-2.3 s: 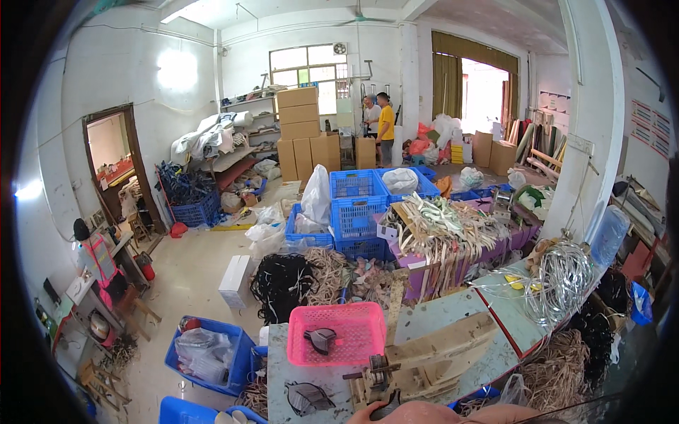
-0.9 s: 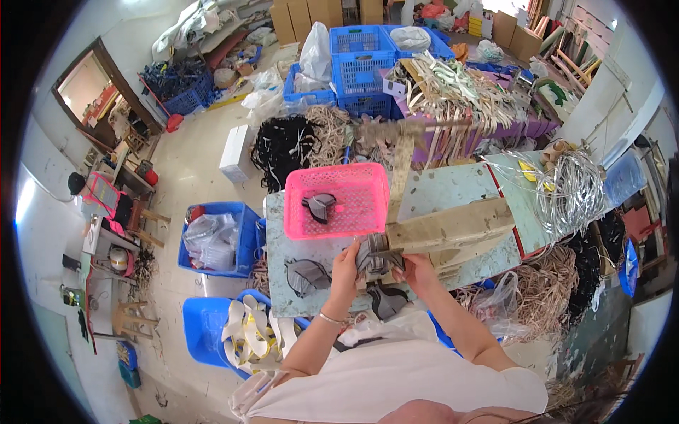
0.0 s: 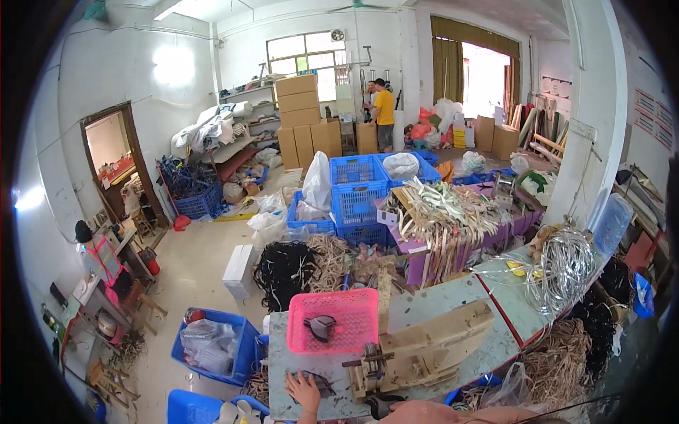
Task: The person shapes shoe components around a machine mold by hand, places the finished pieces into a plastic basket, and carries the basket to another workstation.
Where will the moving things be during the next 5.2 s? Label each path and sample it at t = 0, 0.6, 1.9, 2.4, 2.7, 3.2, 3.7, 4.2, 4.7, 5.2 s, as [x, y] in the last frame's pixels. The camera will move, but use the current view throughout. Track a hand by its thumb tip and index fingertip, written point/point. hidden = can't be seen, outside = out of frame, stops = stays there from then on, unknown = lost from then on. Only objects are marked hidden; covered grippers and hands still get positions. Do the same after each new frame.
grey shoe upper with black trim: hidden hidden hidden [383, 407] [395, 403] [396, 399] [384, 400] [376, 372] [317, 354] [308, 377]
left hand: [307, 376]/[294, 372] [383, 403]/[380, 400] [386, 403]/[384, 402] [369, 408]/[363, 407] [391, 400]/[384, 400] [384, 397]/[378, 394] [380, 399]/[382, 399] [357, 364]/[358, 373] [299, 360]/[301, 354] [317, 381]/[309, 375]
right hand: [398, 410]/[404, 407] [397, 407]/[402, 406] [404, 415]/[412, 415] [418, 406]/[427, 408] [420, 407]/[429, 408] [410, 409]/[421, 408] [399, 406]/[395, 394] [394, 368]/[391, 372] [399, 383]/[402, 392] [397, 410]/[405, 412]

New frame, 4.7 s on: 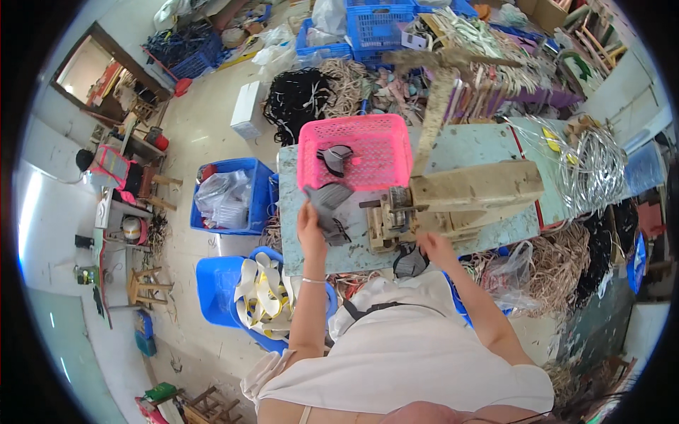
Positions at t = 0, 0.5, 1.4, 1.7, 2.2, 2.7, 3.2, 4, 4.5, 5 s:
grey shoe upper with black trim: [328, 199] [318, 230] [318, 230] [318, 230] [318, 230] [318, 230] [318, 230] [318, 230] hidden hidden
grey shoe upper with black trim: [411, 262] [407, 259] [408, 257] [408, 261] [408, 262] [413, 262] [401, 259] [370, 208] [316, 229] [316, 229]
left hand: [308, 207]/[311, 199] [329, 232]/[320, 225] [405, 272]/[391, 260] [404, 278]/[392, 265] [405, 280]/[395, 266] [403, 265]/[402, 254] [384, 256]/[385, 262] [356, 199]/[366, 205] [295, 234]/[285, 232] [400, 263]/[399, 257]
right hand: [419, 238]/[421, 248] [413, 268]/[420, 271] [414, 268]/[422, 258] [416, 279]/[417, 262] [415, 279]/[414, 257] [425, 271]/[418, 260] [418, 264]/[409, 254] [420, 204]/[412, 207] [408, 271]/[416, 268] [417, 272]/[426, 271]

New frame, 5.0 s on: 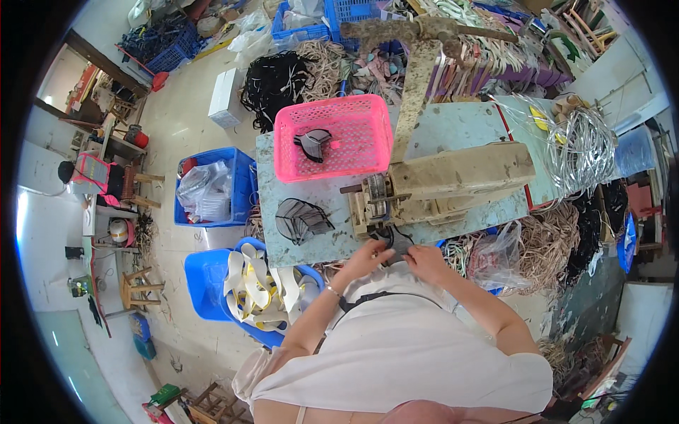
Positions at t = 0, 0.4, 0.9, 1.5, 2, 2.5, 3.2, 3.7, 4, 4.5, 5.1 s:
grey shoe upper with black trim: [396, 245] [394, 251] [391, 250] [394, 246] [389, 260] [384, 229] [332, 195] [340, 262] [347, 271] [361, 280] [367, 270]
left hand: [387, 250]/[385, 243] [387, 248]/[389, 253] [383, 247]/[384, 251] [381, 244]/[377, 241] [384, 260]/[383, 261] [363, 216]/[364, 230] [313, 196]/[317, 193] [340, 262]/[342, 260] [361, 290]/[357, 275] [376, 296]/[371, 282] [380, 288]/[375, 277]
right hand: [404, 258]/[413, 257] [409, 263]/[419, 265] [404, 260]/[412, 260] [412, 261]/[423, 262] [406, 271]/[402, 247] [411, 224]/[408, 226] [399, 217]/[400, 225] [362, 268]/[368, 255] [372, 279]/[379, 268] [387, 289]/[390, 280] [391, 278]/[393, 272]

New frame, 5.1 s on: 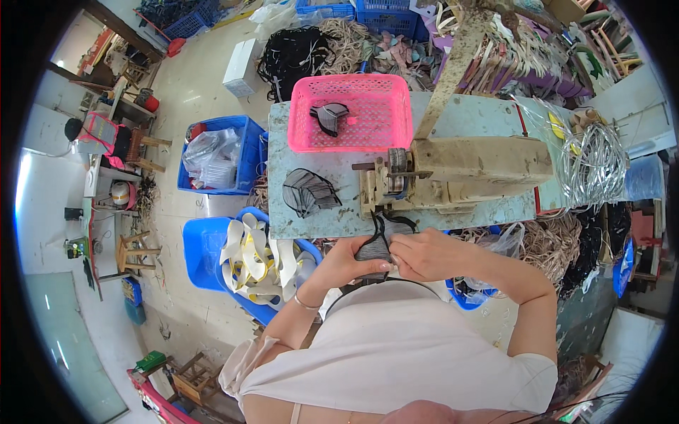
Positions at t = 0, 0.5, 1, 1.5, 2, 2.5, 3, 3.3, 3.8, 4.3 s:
fanned stack of grey shoe uppers: [310, 192] [310, 192] [310, 192] [310, 192] [310, 192] [310, 192] [310, 192] [325, 192] [335, 193] [329, 196]
grey shoe upper with black trim: [375, 248] [375, 247] [373, 253] [367, 275] [363, 268] [329, 216] [303, 185] [319, 187] [332, 190] [326, 192]
left hand: [387, 268]/[382, 257] [389, 266]/[384, 254] [382, 260]/[380, 254] [363, 294]/[361, 278] [361, 285]/[374, 263] [319, 227]/[318, 215] [290, 181]/[275, 177] [322, 194]/[298, 180] [340, 200]/[314, 179] [391, 237]/[385, 220]
right hand: [399, 259]/[402, 253] [401, 259]/[403, 256] [398, 254]/[405, 249] [408, 271]/[418, 265] [384, 262]/[378, 245] [395, 237]/[387, 224] [376, 268]/[382, 263] [389, 261]/[391, 258] [397, 238]/[405, 237] [414, 247]/[422, 249]

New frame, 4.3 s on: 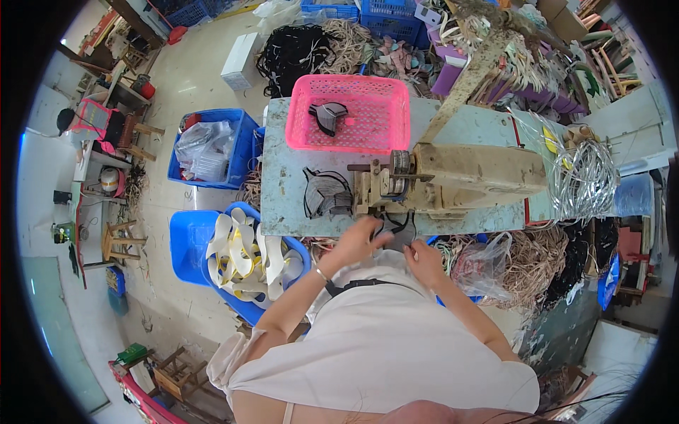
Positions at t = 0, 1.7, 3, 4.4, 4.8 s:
grey shoe upper with black trim: [397, 233] [396, 189] [321, 192] [321, 192] hidden
grey shoe upper with black trim: hidden [393, 231] [391, 235] [399, 191] [325, 159]
left hand: [385, 238]/[380, 221] [372, 169]/[380, 174] [393, 232]/[386, 226] [377, 166]/[385, 179] [304, 165]/[307, 159]
right hand: [406, 250]/[413, 252] [430, 187]/[428, 191] [393, 242]/[399, 240] [424, 180]/[421, 182] [400, 227]/[404, 216]

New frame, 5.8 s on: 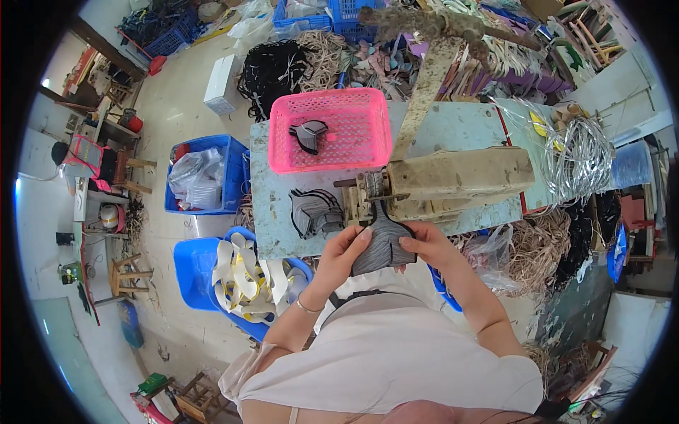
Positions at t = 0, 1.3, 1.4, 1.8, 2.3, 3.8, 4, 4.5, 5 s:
small stack of grey black-edged shoe uppers: [309, 136] [309, 136] [309, 136] [309, 136] [309, 136] [322, 277] [315, 268] [395, 245] [386, 248]
fanned stack of grey shoe uppers: [316, 213] [309, 215] [312, 210] [298, 195] [352, 130] stops
grey shoe upper with black trim: [381, 244] [311, 212] [312, 207] [299, 192] hidden hidden hidden hidden hidden
left hand: [366, 233]/[371, 241] [316, 231]/[312, 205] [311, 223]/[312, 197] [308, 210]/[279, 189] [346, 147]/[335, 112] [315, 282]/[311, 253] [312, 275]/[309, 254] [381, 254]/[390, 234] [377, 257]/[372, 241]
right hand: [401, 244]/[386, 239] [390, 241]/[387, 249] [393, 240]/[390, 248] [412, 243]/[407, 250] [433, 248]/[428, 253] [352, 256]/[350, 256] [391, 234]/[389, 235] [408, 241]/[402, 240] [397, 247]/[404, 243]

